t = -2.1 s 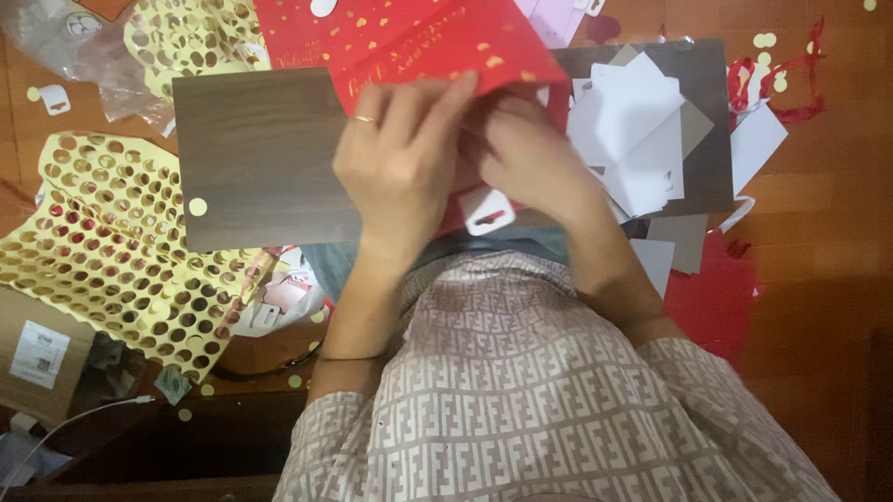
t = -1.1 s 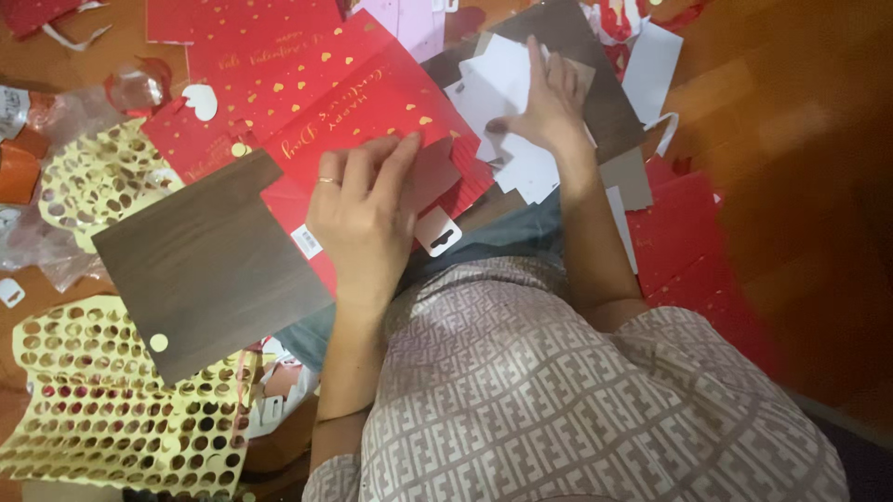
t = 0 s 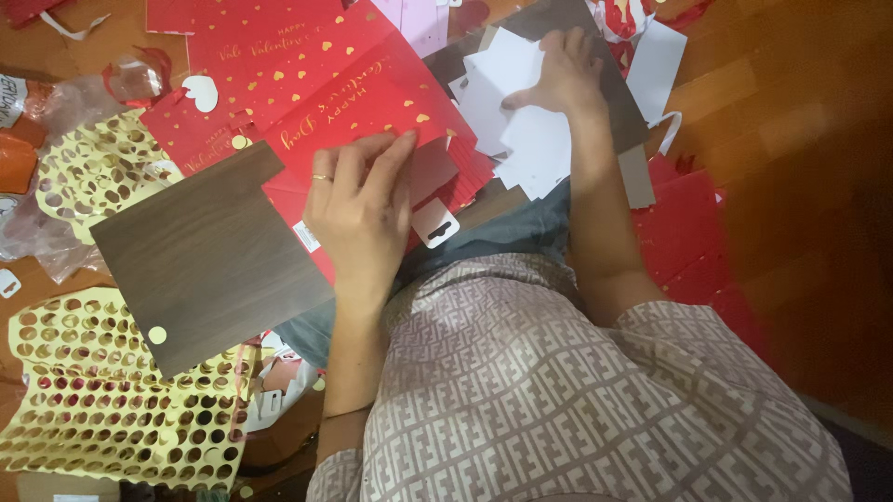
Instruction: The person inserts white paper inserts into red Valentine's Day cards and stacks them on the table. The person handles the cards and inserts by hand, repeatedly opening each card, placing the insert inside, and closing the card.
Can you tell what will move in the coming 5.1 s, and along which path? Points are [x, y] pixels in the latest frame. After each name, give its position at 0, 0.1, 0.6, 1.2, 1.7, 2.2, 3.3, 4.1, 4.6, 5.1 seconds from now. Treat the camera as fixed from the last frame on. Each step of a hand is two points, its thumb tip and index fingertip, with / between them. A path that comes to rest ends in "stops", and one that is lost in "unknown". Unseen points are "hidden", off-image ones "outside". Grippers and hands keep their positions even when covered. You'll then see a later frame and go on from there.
red Valentine's paper bag: [359, 119] [358, 117] [348, 124] [274, 148] [222, 162] [269, 130] [274, 139] [263, 155] [266, 160] [136, 270]
white cardboard insert: [527, 105] [530, 102] [517, 73] [413, 203] [394, 117] hidden hidden hidden hidden [235, 184]
left hand: [396, 170]/[407, 132] [396, 172]/[408, 134] [388, 166]/[399, 130] [316, 148]/[315, 110] [283, 142]/[282, 106] [301, 120]/[302, 94] [236, 122]/[246, 90] [232, 130]/[236, 95] [217, 132]/[226, 92] [178, 125]/[184, 107]
right hand: [511, 108]/[551, 40] [514, 103]/[555, 42] [527, 66]/[543, 44] [419, 190]/[405, 175] [458, 101]/[443, 93] [329, 105]/[320, 88] [272, 114]/[267, 103] [258, 125]/[245, 120] [252, 174]/[230, 156] [352, 264]/[307, 114]

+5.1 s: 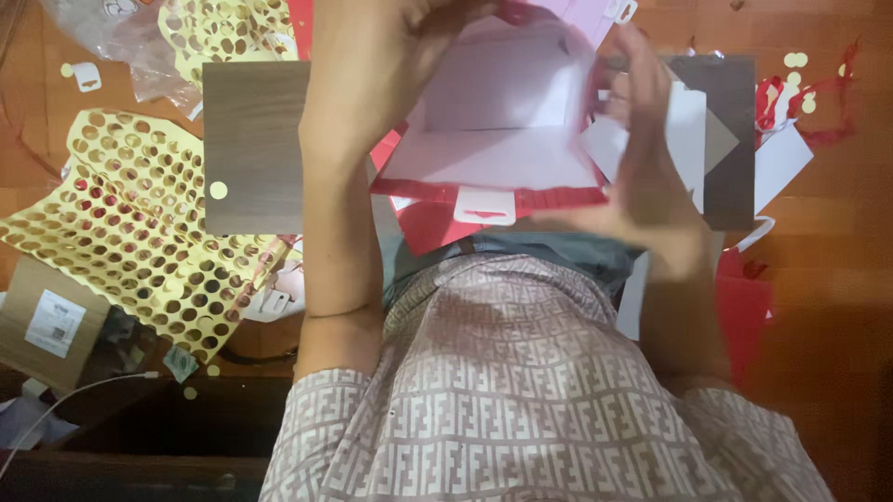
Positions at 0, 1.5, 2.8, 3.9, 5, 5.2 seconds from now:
red Valentine's paper bag: [495, 119] [471, 69] outside stops
red Valentine's paper bag: [433, 220] [433, 220] [463, 111] [520, 65] [644, 13] [669, 39]
left hand: [484, 6]/outside [533, 161]/[500, 95] [544, 184]/[520, 115] [546, 193]/[559, 132] [521, 123]/[575, 84] [561, 155]/[604, 125]
right hand: [528, 213]/[630, 50] [533, 96]/[550, 55] [547, 98]/[533, 84] [498, 155]/[489, 121] [673, 108]/[683, 88] [655, 138]/[712, 102]

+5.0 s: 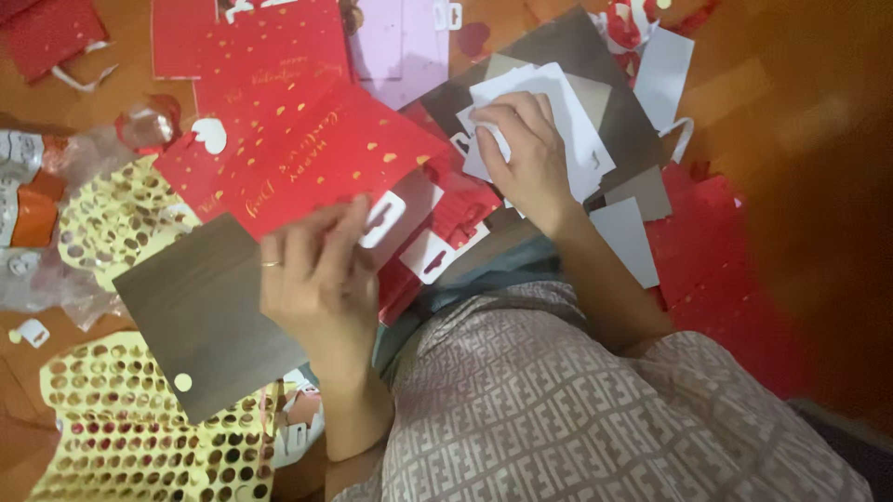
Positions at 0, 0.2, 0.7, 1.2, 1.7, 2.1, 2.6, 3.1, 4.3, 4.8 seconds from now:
red Valentine's paper bag: [342, 165] [366, 170] [405, 157] [403, 159] [299, 168] [241, 178] [354, 147] [327, 173] [273, 243] [305, 193]
white cardboard insert: [551, 132] [551, 132] [530, 121] [534, 125] [410, 170] [330, 254] hidden hidden hidden hidden
left hand: [347, 241]/[362, 198] [403, 239]/[416, 203] [468, 227]/[477, 196] [466, 235]/[475, 203] [320, 213]/[318, 188] [247, 232]/[229, 208] [313, 195]/[304, 179] [240, 189]/[214, 174] [188, 211]/[174, 196] [171, 325]/[108, 214]
right hand: [483, 134]/[479, 118] [498, 147]/[523, 97] [500, 174]/[545, 112] [516, 159]/[550, 122] [481, 173]/[472, 177] [340, 258]/[325, 260] [356, 164]/[336, 149] [319, 154]/[298, 139] [354, 270]/[302, 234] [384, 195]/[390, 64]

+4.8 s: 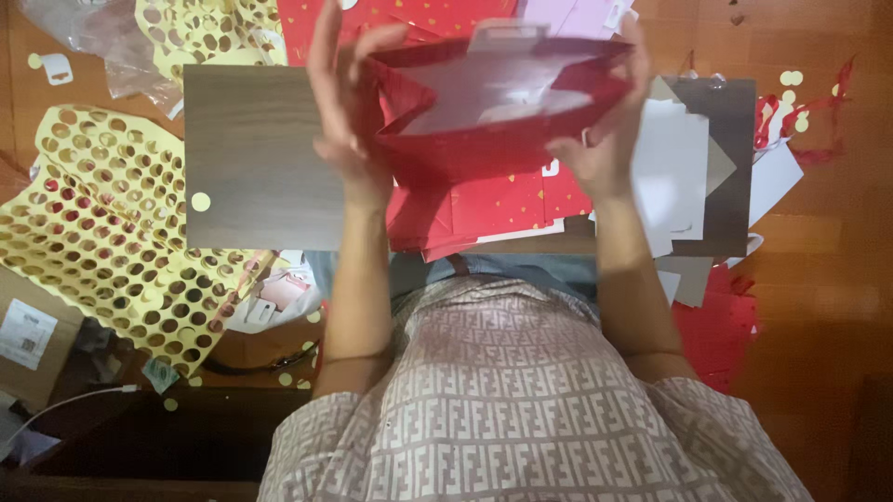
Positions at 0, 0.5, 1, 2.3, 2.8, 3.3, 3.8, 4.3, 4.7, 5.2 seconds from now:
red Valentine's paper bag: [495, 105] [478, 84] [509, 88] [461, 15] stops
red Valentine's paper bag: [474, 206] [474, 206] [474, 206] [474, 206] [467, 152] [471, 151] [428, 137] [474, 67] [464, 110] [501, 54]
left hand: [342, 145]/[333, 9] [424, 114]/[385, 72] [420, 131]/[419, 114] [529, 199]/[514, 133] [541, 221]/[506, 132] [536, 223]/[510, 137] [480, 179]/[481, 159] [506, 169]/[521, 128] [508, 209]/[535, 168] [468, 116]/[515, 53]
right hand: [547, 151]/[627, 38] [514, 117]/[556, 70] [551, 116]/[554, 96] outside [545, 123]/[546, 109] [539, 149]/[541, 131] [512, 175]/[495, 169] [472, 125]/[466, 101] [458, 136]/[455, 105] [519, 134]/[523, 119]

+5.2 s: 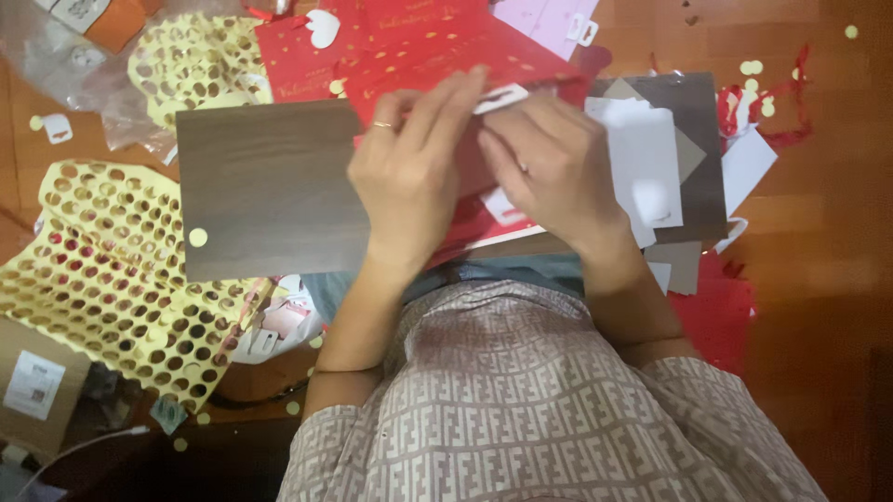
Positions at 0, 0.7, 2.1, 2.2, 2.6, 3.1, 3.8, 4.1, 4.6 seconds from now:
red Valentine's paper bag: [460, 70] [546, 115] [497, 79] [483, 75] [527, 98] [530, 107] [514, 116] [486, 147] [479, 126]
white cardboard insert: [642, 160] [643, 173] [495, 204] [496, 167] hidden hidden hidden hidden hidden
left hand: [440, 128]/[474, 68] [510, 167]/[546, 135] [454, 109]/[471, 89] [437, 104]/[450, 84] [522, 141]/[547, 113] [494, 112]/[515, 88] [478, 117]/[494, 94] [418, 106]/[428, 83] [330, 94]/[377, 22]
right hand: [489, 140]/[491, 126] [621, 173]/[637, 157] [553, 193]/[530, 189] [563, 154]/[535, 145] [506, 131]/[498, 118] [468, 144]/[452, 134] [457, 177]/[442, 168] [483, 239]/[483, 193] [533, 191]/[624, 53]

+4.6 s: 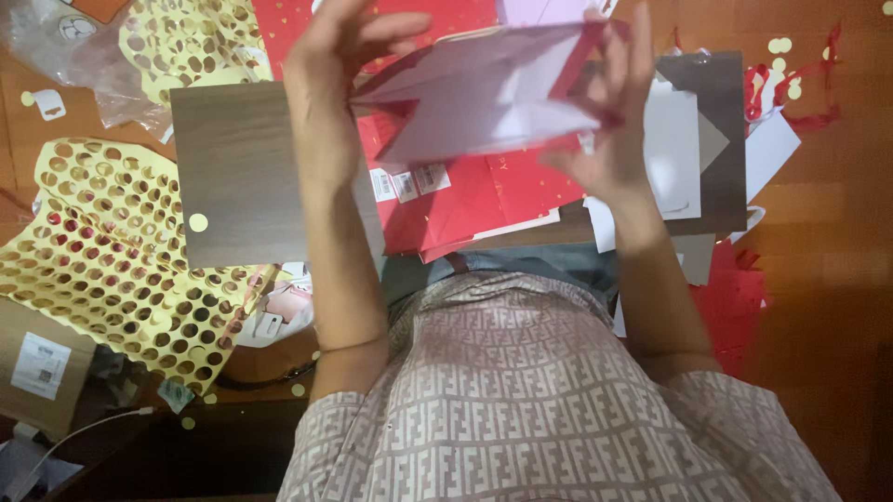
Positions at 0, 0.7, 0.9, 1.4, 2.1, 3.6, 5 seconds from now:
red Valentine's paper bag: [481, 98] [442, 73] [443, 68] [414, 21] stops
red Valentine's paper bag: [474, 192] [474, 192] [474, 192] [482, 153] [496, 147] [519, 118] [590, 66]
left hand: [326, 65]/outside [421, 106]/[358, 72] [438, 119]/[382, 82] [475, 140]/[477, 119] [477, 144]/[481, 128] [535, 199]/[550, 173] [514, 126]/[551, 104]
right hand: [540, 172]/[640, 24] [498, 101]/[515, 64] [517, 82]/[527, 45] [525, 32]/[534, 28] [580, 120]/[597, 91] [480, 116]/[476, 101] [679, 132]/[683, 129]

